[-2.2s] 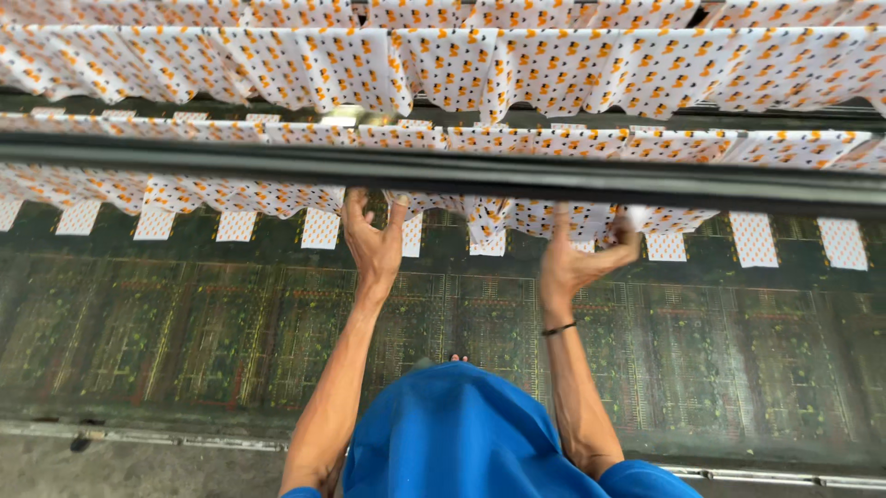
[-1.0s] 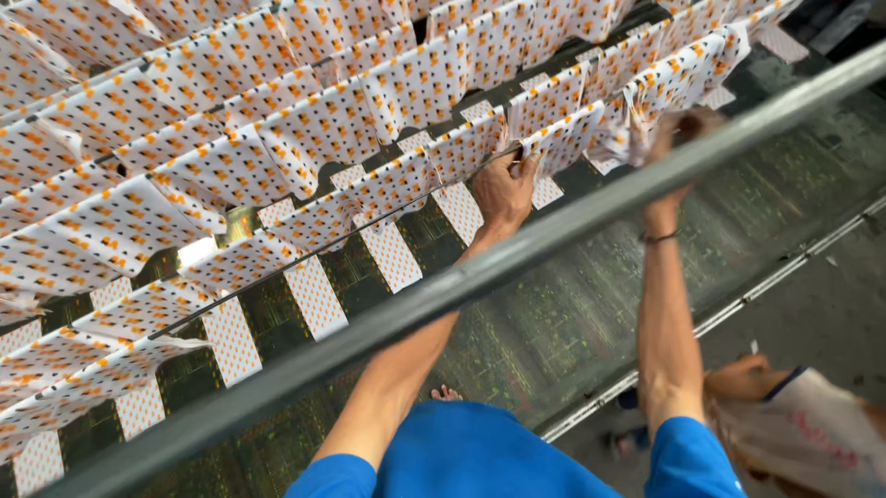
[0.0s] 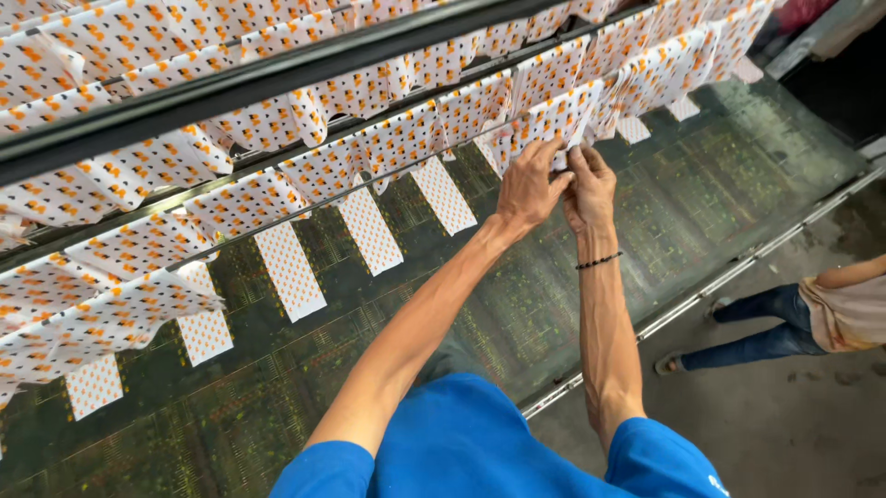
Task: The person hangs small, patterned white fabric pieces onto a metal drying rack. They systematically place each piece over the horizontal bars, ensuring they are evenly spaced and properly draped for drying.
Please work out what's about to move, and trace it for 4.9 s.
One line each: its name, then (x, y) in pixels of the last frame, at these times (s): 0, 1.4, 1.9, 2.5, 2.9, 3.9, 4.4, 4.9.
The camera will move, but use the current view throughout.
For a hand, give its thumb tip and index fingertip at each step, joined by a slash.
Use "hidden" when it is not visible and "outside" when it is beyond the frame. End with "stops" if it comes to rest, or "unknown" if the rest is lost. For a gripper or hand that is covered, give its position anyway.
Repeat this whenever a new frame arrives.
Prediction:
white patterned fabric piece: (556, 122) (562, 118) (566, 108) (549, 59) (458, 104) (436, 188) (269, 224) (228, 262)
left hand: (570, 178)/(564, 146) (579, 133)/(579, 141) (560, 112)/(553, 133) (534, 32)/(537, 41) (433, 91)/(437, 104) (412, 198)/(404, 195) (252, 242)/(248, 247) (508, 194)/(493, 180)
right hand: (575, 151)/(577, 147) (601, 128)/(605, 124) (604, 71)/(592, 76) (601, 15)/(609, 21) (506, 72)/(496, 74) (459, 184)/(460, 172) (479, 183)/(484, 179) (563, 140)/(575, 130)

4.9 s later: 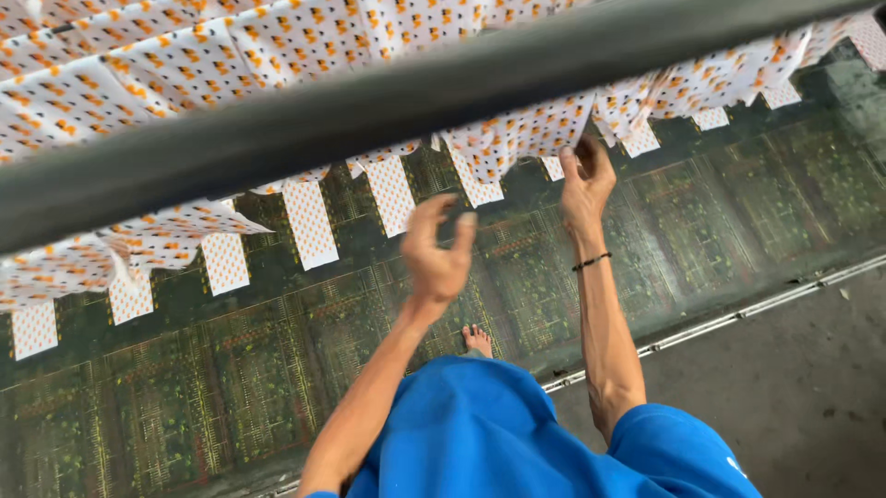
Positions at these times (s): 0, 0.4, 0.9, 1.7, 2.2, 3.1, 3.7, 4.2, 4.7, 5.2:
white patterned fabric piece: (526, 136) (549, 144) (482, 96) (283, 226) (296, 207) (277, 216) stops
white patterned fabric piece: hidden hidden hidden hidden hidden (725, 58) (733, 61) (744, 58) (744, 62) (793, 56)
left hand: (465, 216)/(449, 198) (537, 210)/(520, 175) (422, 119)/(403, 76) (214, 278)/(221, 268) (262, 201)/(264, 189) (721, 144)/(722, 114) (722, 95)/(737, 79) (736, 121)/(739, 111) (744, 114)/(742, 111) (764, 114)/(765, 110)
right hand: (562, 148)/(580, 136) (575, 185)/(569, 179) (570, 59)/(565, 57) (353, 223)/(356, 204) (501, 159)/(507, 154) (719, 103)/(726, 99) (745, 111)/(738, 113) (726, 117)/(725, 119) (720, 127)/(734, 111) (782, 131)/(797, 116)

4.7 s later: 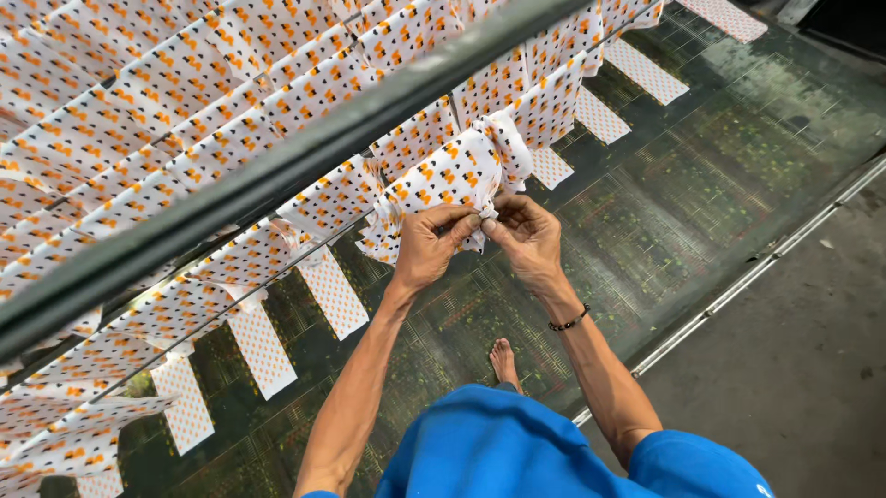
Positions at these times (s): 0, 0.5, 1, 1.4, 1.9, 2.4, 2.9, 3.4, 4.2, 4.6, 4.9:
white patterned fabric piece: (450, 180) (448, 180) (460, 189) (468, 174) (361, 168) (253, 302) (271, 316) (216, 343) stops
white patterned fabric piece: hidden hidden hidden hidden hidden (444, 190) (444, 190) (444, 190) (452, 171) (464, 190) (462, 200)
left hand: (481, 217)/(481, 213) (477, 225)/(479, 220) (483, 276)/(478, 267) (413, 221)/(464, 198) (293, 191)/(304, 182) (169, 327)/(177, 325) (200, 371)/(192, 365) (176, 406)/(142, 420) (502, 205)/(485, 190) (472, 204)/(474, 196) (464, 217)/(452, 198)
right hand: (486, 222)/(495, 203) (527, 218)/(535, 201) (490, 181)/(486, 189) (498, 140)/(491, 147) (385, 123)/(386, 126) (254, 288)/(258, 290) (297, 316)/(314, 323) (350, 297)/(354, 280) (503, 195)/(497, 194) (510, 201)/(508, 197) (511, 212)/(510, 208)

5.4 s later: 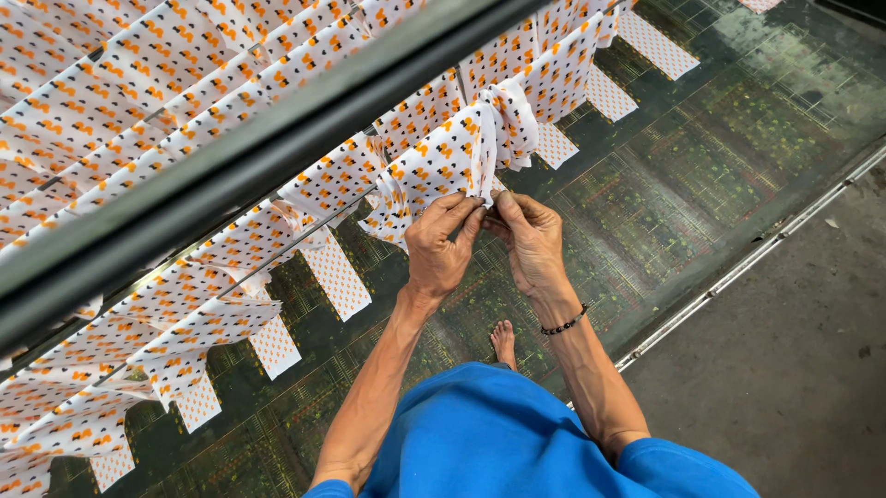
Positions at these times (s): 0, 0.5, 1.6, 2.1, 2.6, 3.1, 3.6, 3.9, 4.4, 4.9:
white patterned fabric piece: (443, 159) (450, 165) (332, 158) (176, 181) (189, 262) (308, 291) (304, 261) (304, 261) hidden hidden
white patterned fabric piece: hidden hidden hidden (393, 191) (393, 191) (393, 191) (393, 191) (498, 138) (514, 115) (596, 47)
white patterned fabric piece: hidden hidden hidden hidden hidden hidden hidden hidden (416, 213) (475, 169)
bunch of patterned fabric pieces: (512, 125) (512, 125) (512, 125) (512, 125) (512, 125) (512, 125) (512, 125) (512, 125) (512, 125) outside
white patterned fabric piece: (561, 76) (561, 76) (561, 76) (561, 76) (561, 76) (561, 76) (561, 76) (569, 67) outside outside
left hand: (481, 209)/(481, 196) (451, 203)/(459, 200) (303, 146)/(278, 128) (151, 204)/(102, 183) (161, 269)/(133, 257) (269, 351)/(287, 332) (374, 301)/(351, 283) (441, 194)/(406, 156) (432, 165)/(424, 145) (506, 113)/(500, 95)
right hand: (500, 198)/(495, 196) (518, 190)/(528, 182) (403, 91)/(404, 75) (290, 119)/(307, 122) (278, 190)/(270, 192) (367, 256)/(374, 262) (576, 113)/(608, 101) (587, 49)/(609, 7) (618, 76)/(632, 38) outside

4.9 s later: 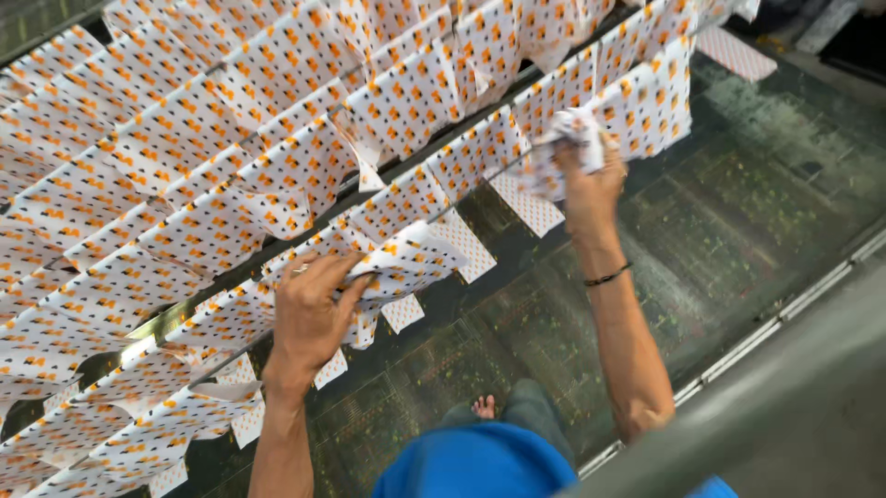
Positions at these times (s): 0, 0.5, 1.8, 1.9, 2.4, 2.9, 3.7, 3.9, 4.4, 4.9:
white patterned fabric piece: (408, 260) (547, 181) (527, 209) (529, 209) (551, 207) (543, 205) (519, 212) (512, 219) stops
white patterned fabric piece: (357, 318) (492, 241) (459, 258) stops
bunch of patterned fabric pieces: (570, 149) (663, 94) stops
left hand: (371, 277)/(366, 259) (485, 204)/(473, 180) (542, 225)/(527, 215) (540, 226)/(523, 220) (525, 256)/(525, 251) (570, 248)/(553, 243) (549, 253)/(552, 244) (545, 253)/(543, 248) (552, 261)/(534, 248) (563, 268)/(554, 257)
right hand: (551, 139)/(563, 132) (554, 194)/(565, 180) (534, 208)/(536, 178) (535, 210)/(536, 192) (532, 204)/(533, 194) (542, 220)/(539, 216) (554, 218)/(550, 216) (555, 222)/(548, 219) (552, 243)/(554, 229) (556, 242)/(559, 227)

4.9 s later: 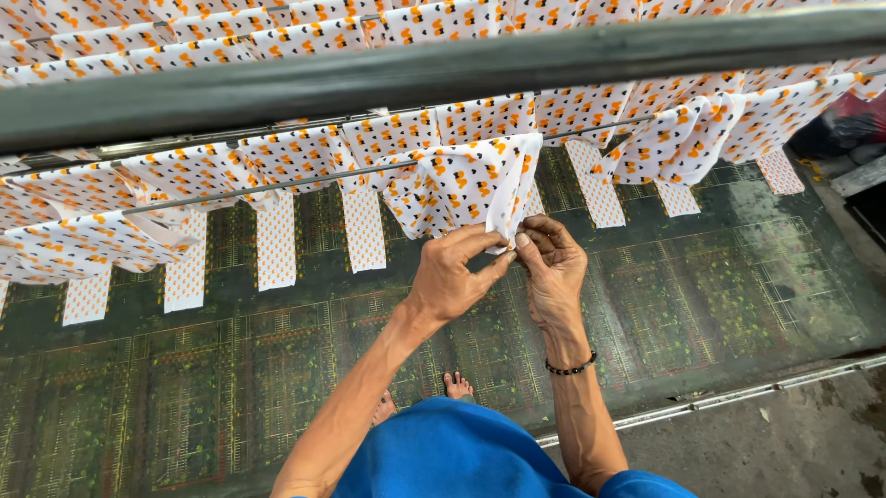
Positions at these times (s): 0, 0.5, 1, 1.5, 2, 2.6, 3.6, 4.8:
white patterned fabric piece: (482, 184) (484, 181) (484, 189) (482, 146) (363, 116) (316, 213) (252, 209) (223, 184)
left hand: (512, 256)/(509, 243) (489, 235)/(487, 234) (510, 293)/(496, 273) (438, 140)/(481, 147) (309, 87)/(319, 93) (269, 202)/(264, 190) (184, 209)/(157, 212) (463, 234)/(439, 216)
right hand: (520, 235)/(530, 223) (544, 229)/(550, 217) (507, 179)/(500, 190) (525, 99)/(515, 108) (426, 71)/(411, 86) (333, 193)/(338, 190) (299, 198)/(302, 194) (525, 195)/(532, 190)

